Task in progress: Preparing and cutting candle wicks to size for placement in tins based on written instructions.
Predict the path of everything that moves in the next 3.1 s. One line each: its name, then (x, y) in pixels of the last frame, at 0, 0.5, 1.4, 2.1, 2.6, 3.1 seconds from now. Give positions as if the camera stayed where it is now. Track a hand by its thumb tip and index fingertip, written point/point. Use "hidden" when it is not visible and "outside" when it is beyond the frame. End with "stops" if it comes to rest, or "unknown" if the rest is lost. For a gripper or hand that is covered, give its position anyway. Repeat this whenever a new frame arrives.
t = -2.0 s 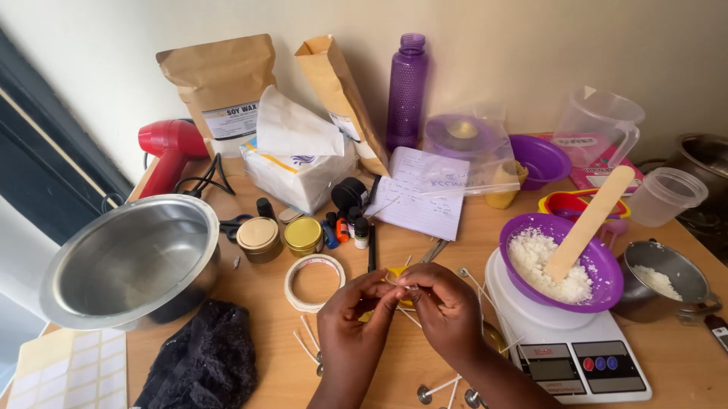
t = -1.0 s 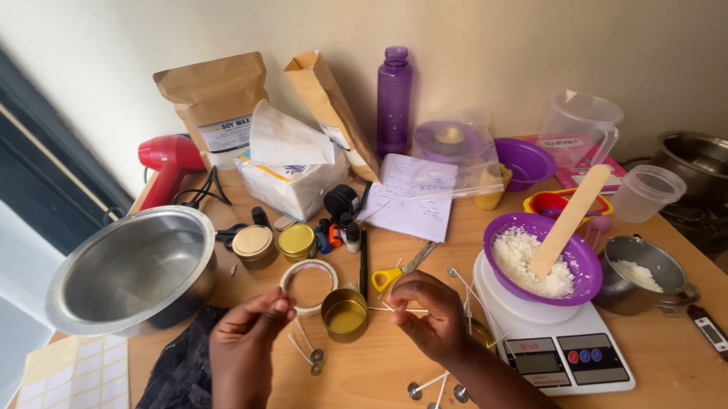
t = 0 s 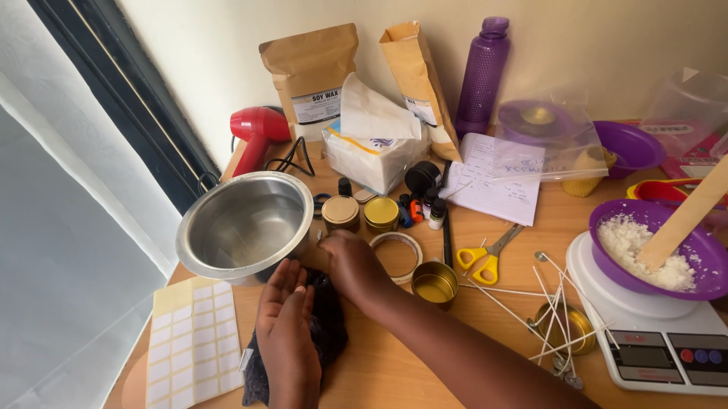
left hand: (297, 293)/(286, 264) (297, 306)/(299, 287) (383, 341)/(370, 332) (349, 264)/(368, 294) (342, 258)/(347, 236) (243, 295)/(251, 280)
right hand: (334, 251)/(317, 244) (320, 243)/(323, 251) (422, 371)/(422, 330) (444, 383)/(431, 373) (445, 382)/(430, 383) (451, 387)/(432, 385)

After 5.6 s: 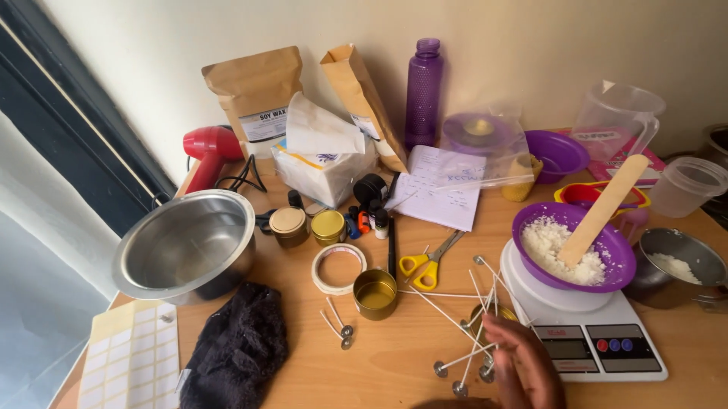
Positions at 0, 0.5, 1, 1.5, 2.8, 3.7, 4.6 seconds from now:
bunch of white candle wicks with metal tabs: (480, 324) (480, 324) (479, 329) (481, 332) (468, 282) (437, 269) (419, 269)
right hand: (497, 360)/(485, 324) (492, 369)/(497, 356) (489, 369)/(501, 348) (487, 362)/(492, 346) (507, 349)/(515, 337) (476, 317)/(476, 305) (520, 318)/(519, 300)

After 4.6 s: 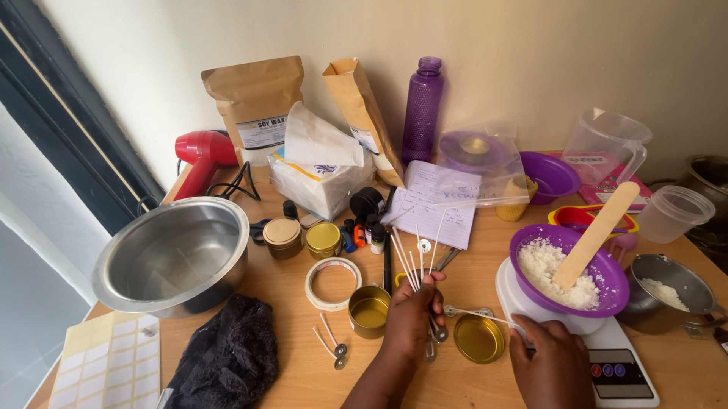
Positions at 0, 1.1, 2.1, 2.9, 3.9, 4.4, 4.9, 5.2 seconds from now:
bunch of white candle wicks with metal tabs: (419, 284) (385, 281) (420, 296) (434, 310) (400, 265) (397, 266) (404, 271) (402, 271)
left hand: (428, 276)/(441, 278) (389, 260)/(405, 266) (435, 279)/(440, 278) (455, 310)/(462, 299) (409, 247)/(421, 239) (407, 249)/(416, 240) (417, 255)/(425, 243) (412, 252)/(423, 243)
right hand: (515, 336)/(515, 317) (449, 305)/(447, 314) (437, 258)/(437, 259) (440, 283)/(421, 282) (440, 265)/(434, 258) (429, 272)/(422, 284) (418, 280)/(416, 271) (426, 275)/(417, 276)

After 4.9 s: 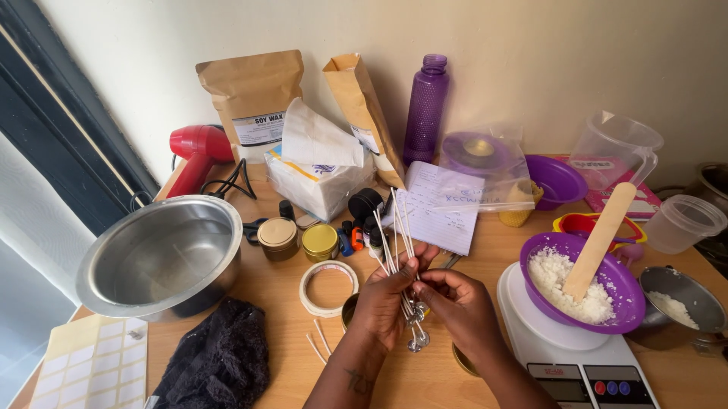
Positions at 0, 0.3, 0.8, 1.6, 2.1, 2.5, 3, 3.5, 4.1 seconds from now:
bunch of white candle wicks with metal tabs: (403, 278) (400, 278) (382, 278) (382, 274) (393, 273) (399, 274) (401, 277) (413, 284) (410, 283)
single white candle wick: hidden hidden (405, 273) (435, 371) stops
left hand: (417, 262)/(425, 249) (412, 259)/(424, 249) (391, 250)/(404, 238) (397, 249)/(404, 240) (411, 257)/(420, 253) (404, 254)/(417, 248) (403, 250)/(426, 247) (402, 253)/(427, 251) (429, 266)/(429, 262)
right hand: (417, 287)/(415, 278) (426, 282)/(416, 283) (421, 296)/(413, 295) (423, 287)/(410, 291) (421, 290)/(406, 297) (421, 290)/(411, 295) (414, 296)/(416, 304) (427, 287)/(424, 287) (429, 283)/(425, 281)

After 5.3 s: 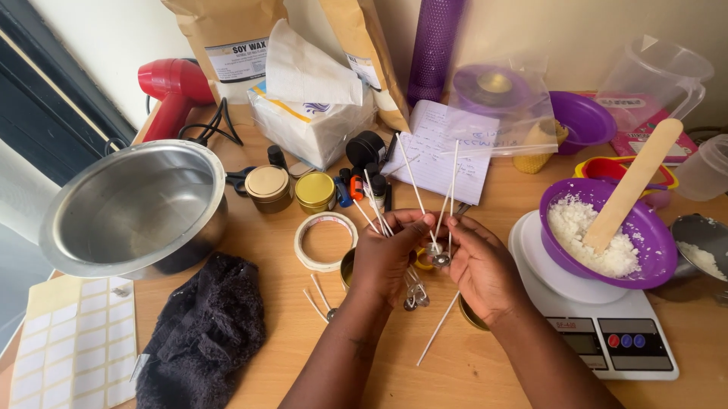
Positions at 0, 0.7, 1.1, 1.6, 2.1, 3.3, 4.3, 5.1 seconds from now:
bunch of white candle wicks with metal tabs: (416, 236) (413, 237) (410, 235) (405, 236) (422, 240) (429, 260) (410, 249) (443, 245)
left hand: (439, 220)/(432, 216) (437, 222)/(431, 220) (433, 219)/(404, 204) (417, 211)/(422, 209) (437, 217)/(440, 218) (453, 245)/(453, 245) (374, 192)/(387, 190) (441, 227)/(446, 230)
right hand: (449, 217)/(433, 209) (434, 233)/(419, 223) (431, 233)/(418, 229) (509, 200)/(470, 209) (478, 213)/(460, 200) (453, 217)/(428, 217) (409, 263)/(404, 275) (468, 214)/(449, 209)

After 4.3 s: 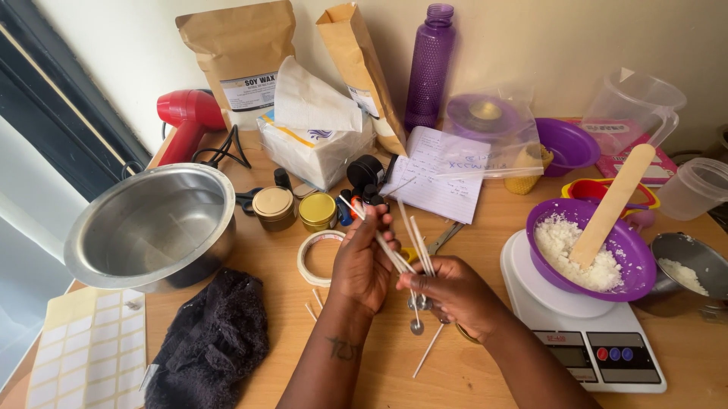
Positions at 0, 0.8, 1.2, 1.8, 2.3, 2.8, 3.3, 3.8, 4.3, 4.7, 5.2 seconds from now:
bunch of white candle wicks with metal tabs: (407, 264) (438, 260) (437, 268) (435, 260) (431, 257) (427, 253) (424, 253) (421, 257) (425, 252) (445, 242) (424, 252)
left hand: (374, 211)/(386, 209) (435, 242)/(440, 246) (446, 253)/(452, 254) (429, 242)/(430, 240) (424, 238)/(420, 235) (418, 233)/(415, 232) (411, 226)/(408, 225) (411, 229)/(409, 224) (426, 230)/(418, 221) (432, 241)/(430, 243) (410, 229)/(415, 230)
right hand: (406, 276)/(402, 288) (461, 231)/(444, 226) (445, 232)/(437, 248) (452, 231)/(447, 241) (439, 241)/(432, 246) (429, 253)/(426, 254) (419, 264)/(418, 264) (412, 269)/(411, 265) (414, 264)/(415, 264) (428, 252)/(432, 255) (411, 275)/(415, 276)

